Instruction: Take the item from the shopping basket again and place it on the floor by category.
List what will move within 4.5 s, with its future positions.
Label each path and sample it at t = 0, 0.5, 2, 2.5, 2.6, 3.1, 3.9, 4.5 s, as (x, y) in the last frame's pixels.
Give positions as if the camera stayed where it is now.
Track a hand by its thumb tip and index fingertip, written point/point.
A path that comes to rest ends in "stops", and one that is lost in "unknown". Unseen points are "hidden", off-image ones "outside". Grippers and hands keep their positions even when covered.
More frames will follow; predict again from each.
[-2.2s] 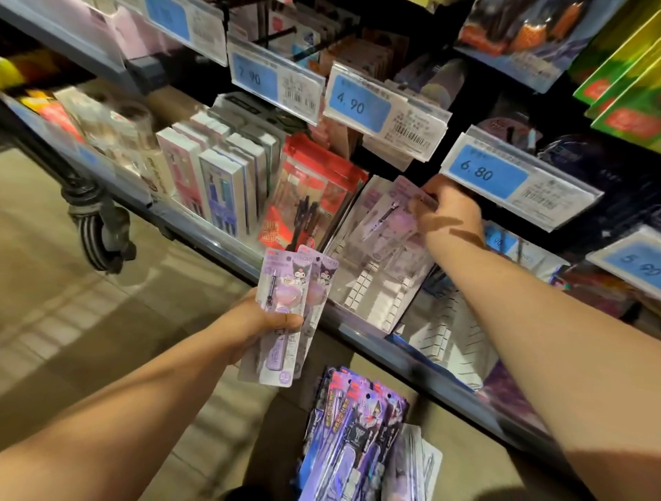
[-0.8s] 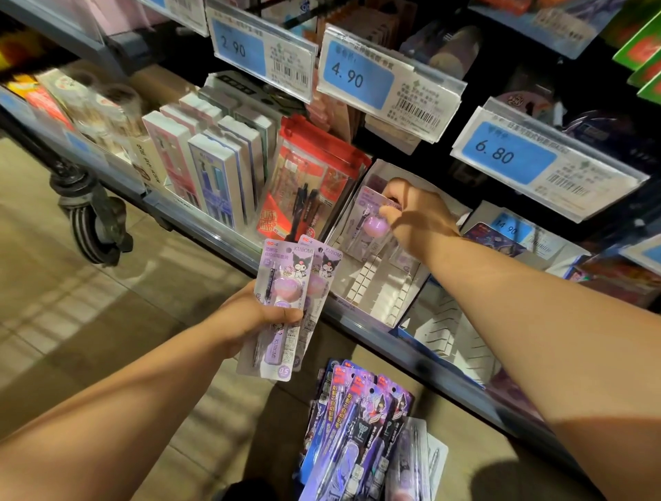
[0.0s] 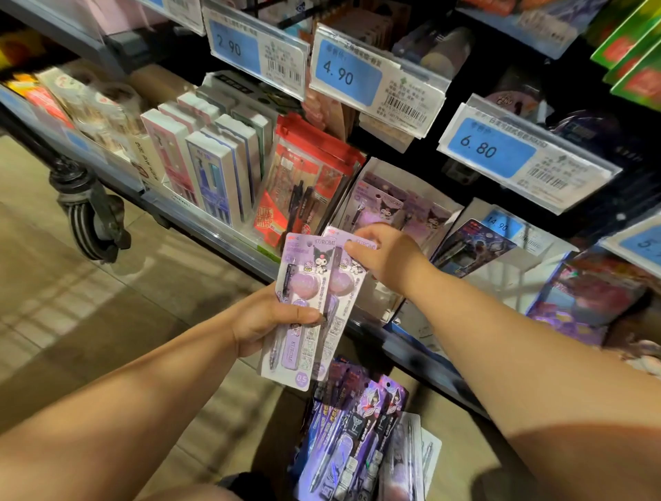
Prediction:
lilac Kuromi pen pack: (339, 297) (346, 305) (370, 211) (367, 214) (368, 212) (371, 218) (357, 222) hidden
lilac Kuromi pen pack: hidden (327, 296) (313, 291) (314, 290) (315, 290) (314, 289) (336, 293) (353, 262)
lilac Kuromi pen pack: (297, 310) (295, 316) (282, 302) (284, 300) (285, 300) (284, 300) (307, 302) (287, 296)
left hand: (320, 323)/(330, 308) (318, 321)/(328, 314) (309, 310)/(309, 292) (308, 308)/(309, 292) (312, 307)/(310, 292) (307, 308)/(308, 290) (324, 318)/(332, 300) (314, 314)/(318, 297)
right hand: (344, 240)/(351, 239) (371, 257)/(366, 254) (395, 177)/(376, 171) (383, 188)/(371, 200) (380, 182)/(371, 191) (398, 189)/(387, 187) (346, 232)/(351, 227) (393, 218)/(391, 213)

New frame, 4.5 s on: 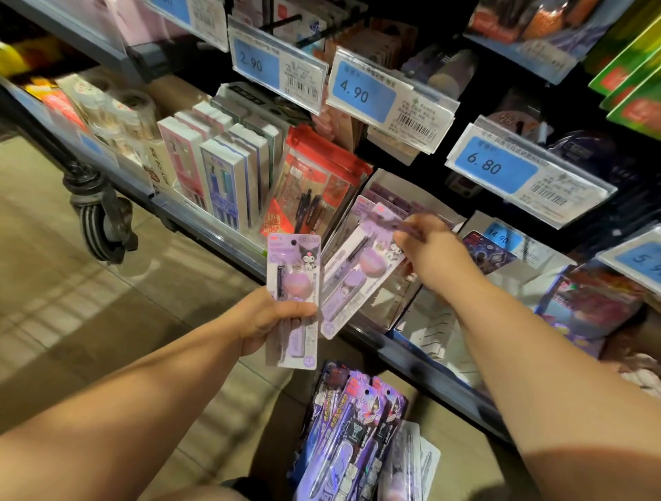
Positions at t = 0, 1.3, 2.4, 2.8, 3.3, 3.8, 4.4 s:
lilac Kuromi pen pack: (362, 269) (368, 227) (368, 235) (358, 244) (353, 228) (353, 228) hidden
lilac Kuromi pen pack: (293, 301) (293, 304) (296, 301) (308, 300) (346, 286) (390, 228) (364, 233)
left hand: (320, 319)/(323, 303) (315, 309)/(315, 298) (318, 307)/(317, 296) (327, 312)/(329, 301) (353, 302)/(348, 292) (310, 307)/(323, 271) (307, 307)/(321, 271)
right hand: (398, 228)/(396, 223) (396, 203)/(392, 200) (394, 214)/(390, 222) (369, 213)/(376, 197) (365, 244)/(367, 225) (409, 196)/(405, 186) (379, 201)/(374, 193)

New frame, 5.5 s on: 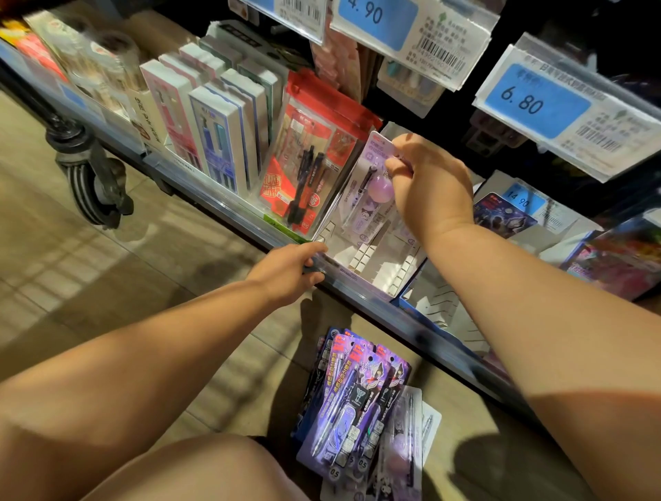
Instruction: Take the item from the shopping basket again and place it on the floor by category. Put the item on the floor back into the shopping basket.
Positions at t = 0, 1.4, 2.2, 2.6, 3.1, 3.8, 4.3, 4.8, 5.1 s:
lilac Kuromi pen pack: (372, 190) (360, 209) (360, 209) (360, 209) (360, 209) (360, 209) (360, 209) (360, 209) hidden
lilac Kuromi pen pack: (401, 444) (409, 451) (425, 461) (461, 455) (481, 412) (409, 322) (382, 300) (420, 224) (368, 210)
lilac Kuromi pen pack: (429, 432) (429, 432) (442, 467) (479, 460) (433, 431) (359, 337) (319, 324) (281, 288) (277, 279)
left hand: (321, 273)/(325, 246) (307, 440)/(349, 384) (339, 418)/(378, 385) (346, 426)/(380, 384) (434, 389)/(437, 365) (378, 318)/(376, 291) (336, 298)/(334, 275) (296, 276)/(296, 261) (292, 268)/(295, 255)
right hand: (400, 164)/(388, 165) (410, 447)/(435, 443) (397, 447)/(413, 445) (426, 429)/(442, 423) (427, 368)/(446, 361) (391, 348)/(395, 343) (394, 314)/(404, 303) (463, 206)/(462, 231) (408, 185)/(404, 186)

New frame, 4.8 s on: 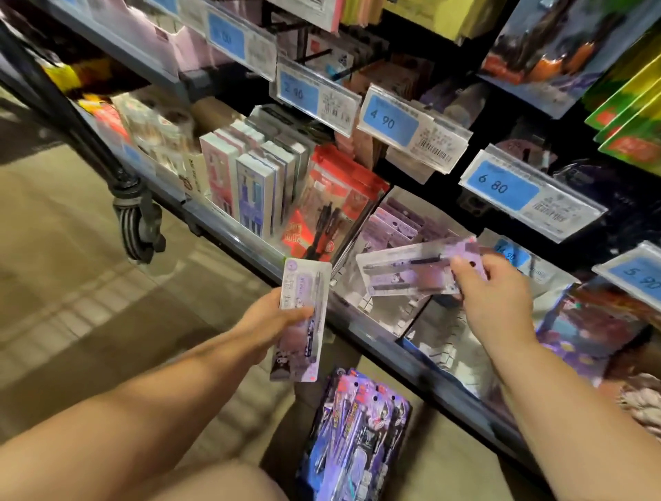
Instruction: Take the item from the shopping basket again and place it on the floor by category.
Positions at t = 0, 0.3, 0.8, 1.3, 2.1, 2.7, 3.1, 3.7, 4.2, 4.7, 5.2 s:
lilac Kuromi pen pack: (421, 268) (384, 255) (366, 250) (366, 246) (376, 258) (376, 258) (376, 258) (376, 258) hidden hidden hidden
lilac Kuromi pen pack: (302, 320) (298, 314) (304, 311) (304, 311) (328, 313) (346, 304) (357, 301) (402, 261) (372, 263) (365, 256) (366, 256)
left hand: (312, 312)/(312, 299) (308, 305)/(311, 293) (315, 303)/(314, 290) (316, 303)/(313, 291) (336, 312)/(341, 301) (346, 280)/(355, 282) (325, 268)/(328, 258) (340, 298)/(337, 290) (325, 329)/(338, 280) (317, 329)/(337, 280) (316, 330)/(337, 280)
right hand: (457, 256)/(456, 277) (412, 238)/(408, 238) (374, 221)/(380, 232) (374, 224)/(383, 228) (364, 250)/(367, 235) (358, 307)/(368, 310) (366, 320)/(368, 312) (428, 246)/(431, 255) (387, 243)/(390, 246) (374, 233)/(378, 230) (377, 231)/(381, 227)

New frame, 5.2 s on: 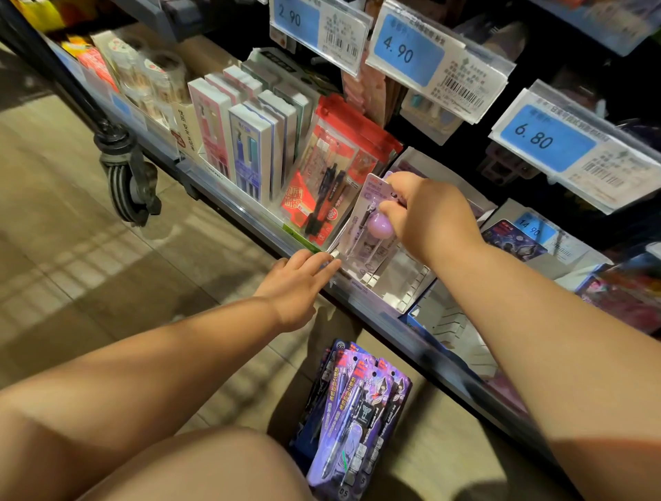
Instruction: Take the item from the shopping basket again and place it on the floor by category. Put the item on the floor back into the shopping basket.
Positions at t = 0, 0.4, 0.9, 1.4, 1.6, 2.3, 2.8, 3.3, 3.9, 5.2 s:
lilac Kuromi pen pack: (372, 225) (372, 219) (365, 245) stops
purple Ultraman pen pack: (351, 426) (351, 426) (351, 426) (351, 426) (351, 426) (359, 428) (358, 429) (347, 427) (366, 427) (375, 439)
left hand: (315, 302)/(339, 251) (314, 301)/(339, 251) (314, 300)/(340, 252) (324, 364)/(330, 340) (317, 418)/(324, 387) (327, 433)/(324, 397) (328, 436)/(329, 387) (335, 420)/(328, 377) (332, 423)/(318, 393) (336, 422)/(342, 409)
right hand: (385, 197)/(391, 193) (385, 195)/(393, 196) (376, 223)/(386, 227) (395, 314)/(409, 297) (381, 389)/(398, 380) (347, 412)/(368, 417) (348, 415)/(373, 414) (339, 418)/(363, 402) (358, 408)/(368, 400) (370, 410)/(370, 407)

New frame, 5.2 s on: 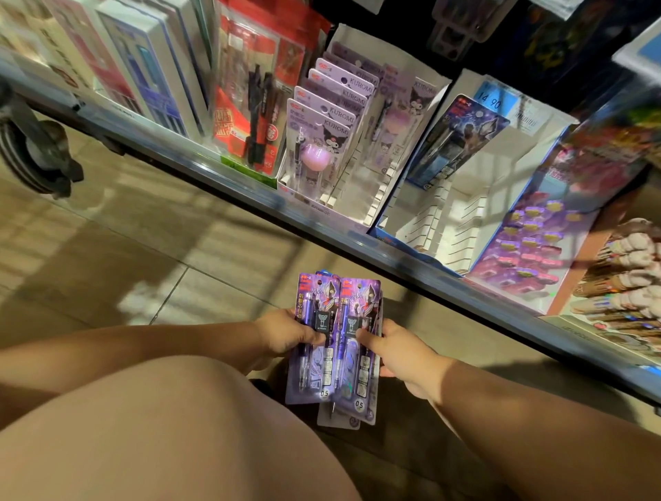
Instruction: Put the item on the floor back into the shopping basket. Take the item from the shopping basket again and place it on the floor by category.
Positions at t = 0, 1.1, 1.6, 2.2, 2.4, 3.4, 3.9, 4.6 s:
purple Ultraman pen pack: (356, 349) (370, 273) (384, 251) (394, 245) (383, 252) (470, 190) (485, 116) (471, 133)
bunch of purple pen packs: (314, 339) (320, 279) (313, 275) (320, 285) (318, 292) (329, 293) (327, 277) (326, 274)
left hand: (323, 345)/(327, 332) (337, 271)/(351, 254) (333, 270)/(346, 249) (345, 281)/(349, 260) (355, 293)/(363, 262) (355, 300)/(351, 275) (348, 278)/(344, 259) (349, 273)/(343, 256)
right hand: (353, 327)/(354, 324) (348, 257)/(373, 239) (374, 241)/(368, 221) (381, 241)/(384, 220) (371, 253)/(374, 233) (520, 161)/(529, 144) (506, 94)/(522, 114) (487, 110)/(498, 102)

